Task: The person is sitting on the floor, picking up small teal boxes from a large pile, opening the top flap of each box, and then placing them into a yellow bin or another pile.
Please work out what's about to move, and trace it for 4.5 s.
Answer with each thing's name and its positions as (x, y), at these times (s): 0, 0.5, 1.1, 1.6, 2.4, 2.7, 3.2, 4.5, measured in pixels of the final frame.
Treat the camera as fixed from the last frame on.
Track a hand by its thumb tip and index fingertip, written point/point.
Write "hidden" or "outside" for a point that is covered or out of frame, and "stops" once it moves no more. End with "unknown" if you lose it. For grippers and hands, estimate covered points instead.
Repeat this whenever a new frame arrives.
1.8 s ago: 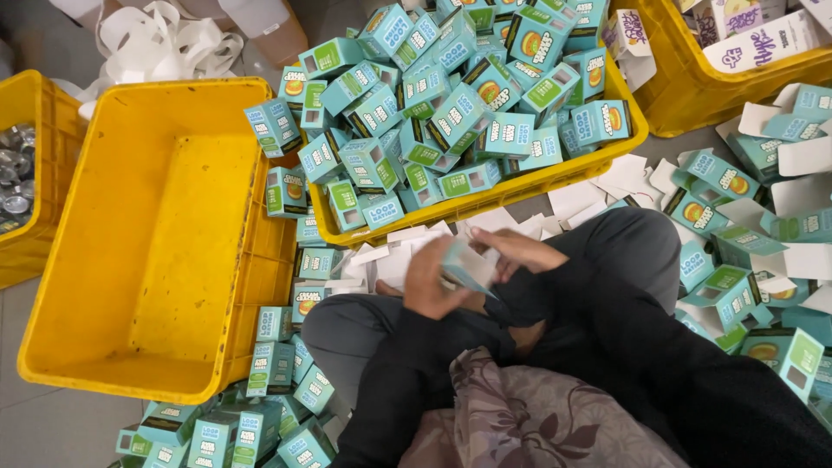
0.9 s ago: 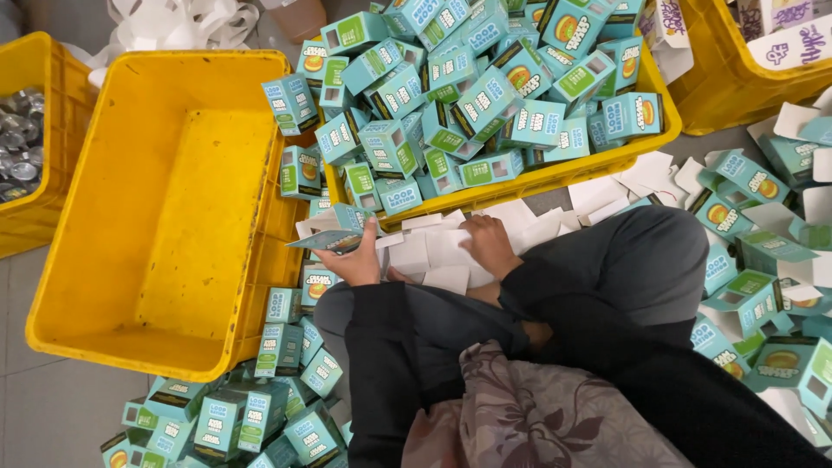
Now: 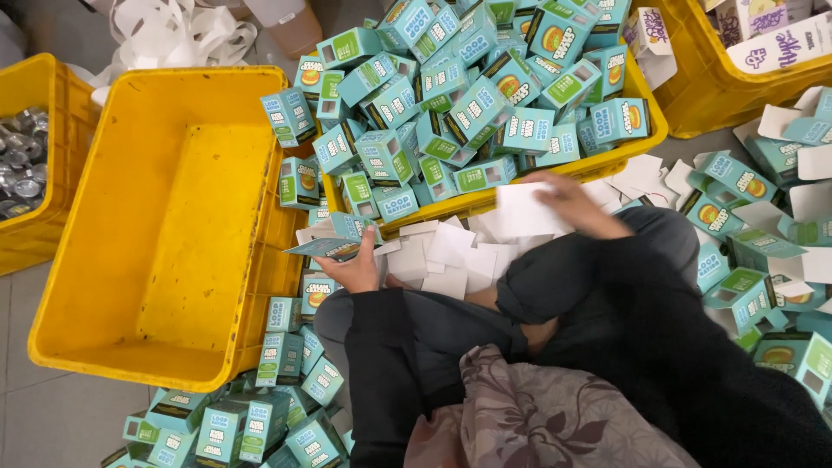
teal carton with window: (338, 242) (337, 241) (340, 241) (349, 232) (410, 241) (433, 239) (438, 254) (439, 250)
white cardboard insert: (528, 209) (684, 219) (665, 219) (673, 211) (641, 192) (530, 214) (468, 229) (442, 248)
left hand: (375, 226)/(329, 230) (372, 230)/(326, 229) (375, 231)/(326, 230) (385, 235)/(333, 227) (433, 244)/(374, 219) (451, 252)/(421, 213) (442, 274)/(439, 217) (461, 264)/(426, 218)
right hand: (534, 195)/(523, 184) (678, 204)/(688, 190) (664, 238)/(665, 209) (684, 214)/(677, 212) (632, 215)/(640, 169) (534, 226)/(520, 199) (482, 235)/(459, 229) (458, 251)/(432, 251)

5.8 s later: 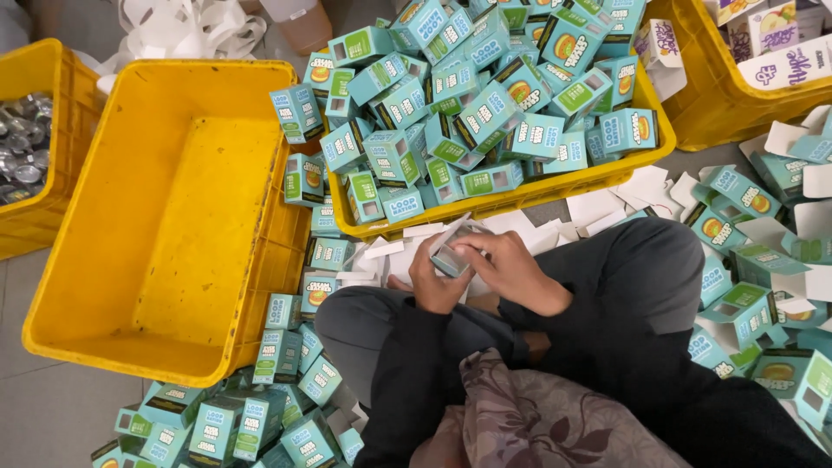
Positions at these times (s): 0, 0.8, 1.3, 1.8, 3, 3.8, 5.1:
teal carton with window: (454, 252) (488, 274) (491, 296) (482, 269) (494, 276) (485, 271) (448, 116)
left hand: (471, 258)/(448, 233) (503, 287)/(442, 242) (497, 292)/(480, 280) (531, 289)/(428, 237) (523, 294)/(439, 233) (529, 282)/(477, 240) (436, 272)/(411, 251)
right hand: (466, 246)/(453, 244) (511, 277)/(506, 230) (512, 289)/(511, 265) (504, 271)/(504, 252) (508, 258)/(492, 246) (494, 271)/(496, 243) (493, 111)/(517, 95)

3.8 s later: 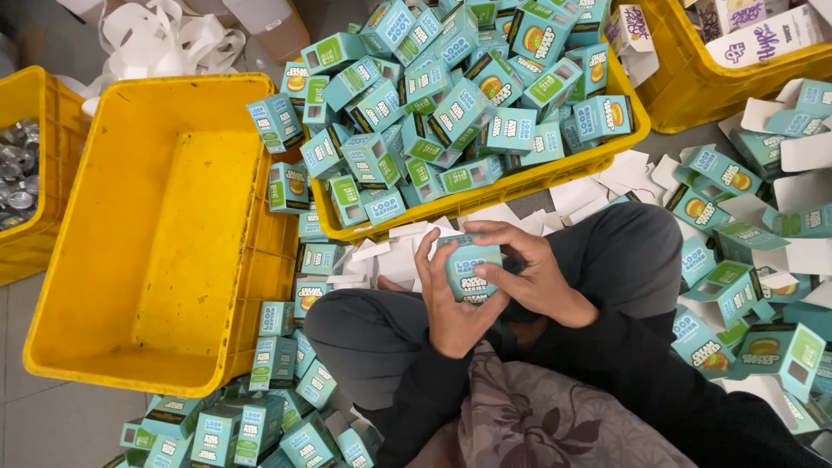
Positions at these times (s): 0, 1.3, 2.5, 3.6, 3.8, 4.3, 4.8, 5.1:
teal carton with window: (471, 269) (429, 117) (389, 63) stops
teal carton with window: (722, 172) (722, 172) (730, 176) (556, 248) (510, 271) (465, 252) (339, 235) (341, 237)
left hand: (509, 278)/(455, 239) (425, 272)/(399, 253) (433, 278)/(417, 262) (539, 307)/(498, 231) (508, 313)/(479, 235) (505, 288)/(476, 223) (340, 215)/(299, 227) (343, 222)/(304, 233)
right hand: (473, 269)/(474, 242) (466, 110)/(491, 93) (701, 205)/(735, 180) (564, 277)/(555, 215) (518, 290)/(489, 243) (508, 239)/(475, 239) (449, 251)/(451, 222) (450, 245)/(453, 236)

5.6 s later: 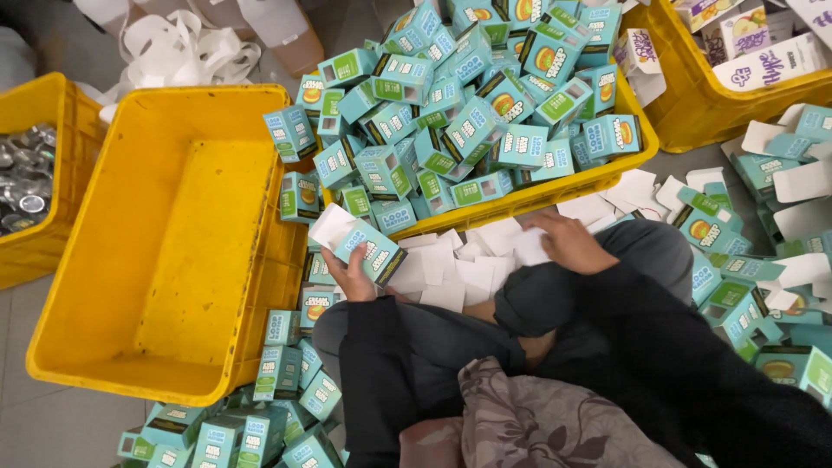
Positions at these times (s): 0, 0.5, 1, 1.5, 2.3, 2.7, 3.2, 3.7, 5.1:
teal carton with window: (365, 248) (385, 247) (413, 251) (477, 291) (478, 287) (487, 259) (471, 261) (495, 261) (497, 263)
white cardboard insert: (530, 246) (560, 250) (562, 226) (488, 215) (508, 254) (533, 207) (524, 248) (517, 258) hidden
left hand: (370, 242)/(322, 237) (393, 244)/(357, 229) (423, 250)/(387, 226) (465, 292)/(466, 272) (451, 282)/(463, 280) (498, 286)/(471, 250) (501, 273)/(463, 243) (510, 269)/(487, 239) (519, 290)/(433, 250)
right hand: (547, 237)/(525, 227) (561, 256)/(554, 248) (563, 235)/(562, 201) (495, 240)/(501, 202) (496, 257)/(494, 246) (564, 212)/(561, 191) (547, 252)/(540, 230) (532, 266)/(511, 242) (539, 258)/(520, 237)

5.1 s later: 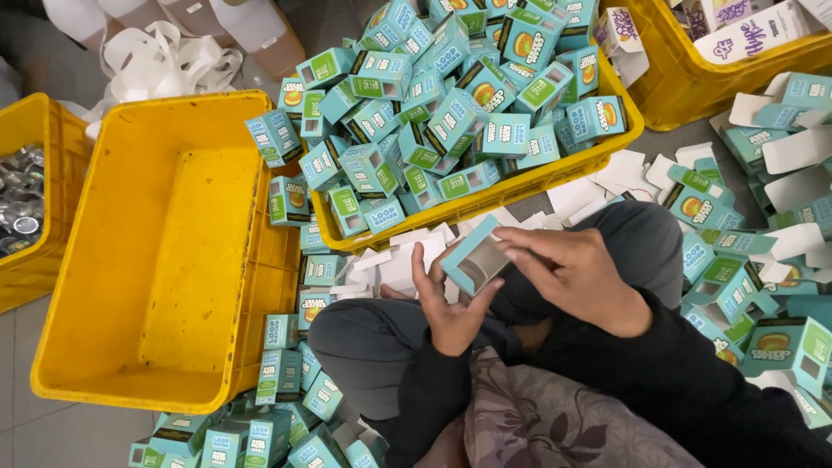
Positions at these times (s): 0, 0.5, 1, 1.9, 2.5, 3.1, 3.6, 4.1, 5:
teal carton with window: (477, 257) (478, 270) (498, 265) (488, 233) (483, 235) (475, 234) (475, 237) (481, 238) (482, 233)
left hand: (503, 283)/(414, 248) (500, 276)/(433, 248) (493, 254)/(473, 230) (516, 259)/(453, 216) (513, 259)/(445, 214) (512, 257)/(446, 204) (510, 262)/(442, 203) (506, 247)/(461, 207) (506, 240)/(461, 218)
right hand: (516, 251)/(496, 231) (498, 278)/(492, 227) (501, 252)/(510, 241) (494, 209)/(486, 198) (496, 216)/(481, 205) (480, 235)/(486, 200) (500, 215)/(487, 214) (495, 227)/(489, 208) (501, 231)/(500, 192)

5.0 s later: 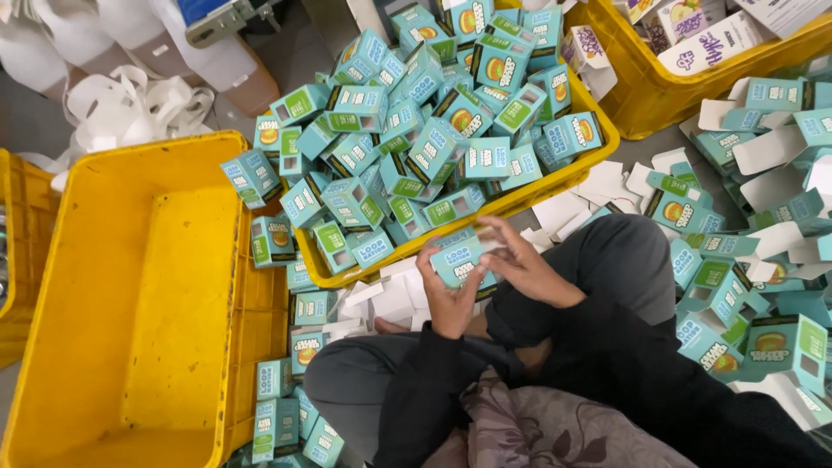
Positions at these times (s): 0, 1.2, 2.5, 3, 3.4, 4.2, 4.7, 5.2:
teal carton with window: hidden outside (767, 209) (719, 143) (500, 245) (346, 278) (345, 283) (387, 277)
white cardboard insert: hidden hidden hidden hidden hidden (423, 260) (430, 260) (474, 218)
left hand: (488, 266)/(441, 248) (502, 305)/(491, 294) (505, 305)/(492, 293) (517, 293)/(500, 267) (520, 282)/(446, 242) (334, 285)/(347, 271) (354, 291)/(341, 269) (413, 289)/(378, 258)
right hand: (482, 258)/(476, 219) (705, 187)/(709, 168) (745, 206)/(750, 183) (767, 118)/(755, 104) (503, 247)/(493, 240) (427, 293)/(419, 264) (428, 302)/(421, 275) (491, 225)/(480, 207)

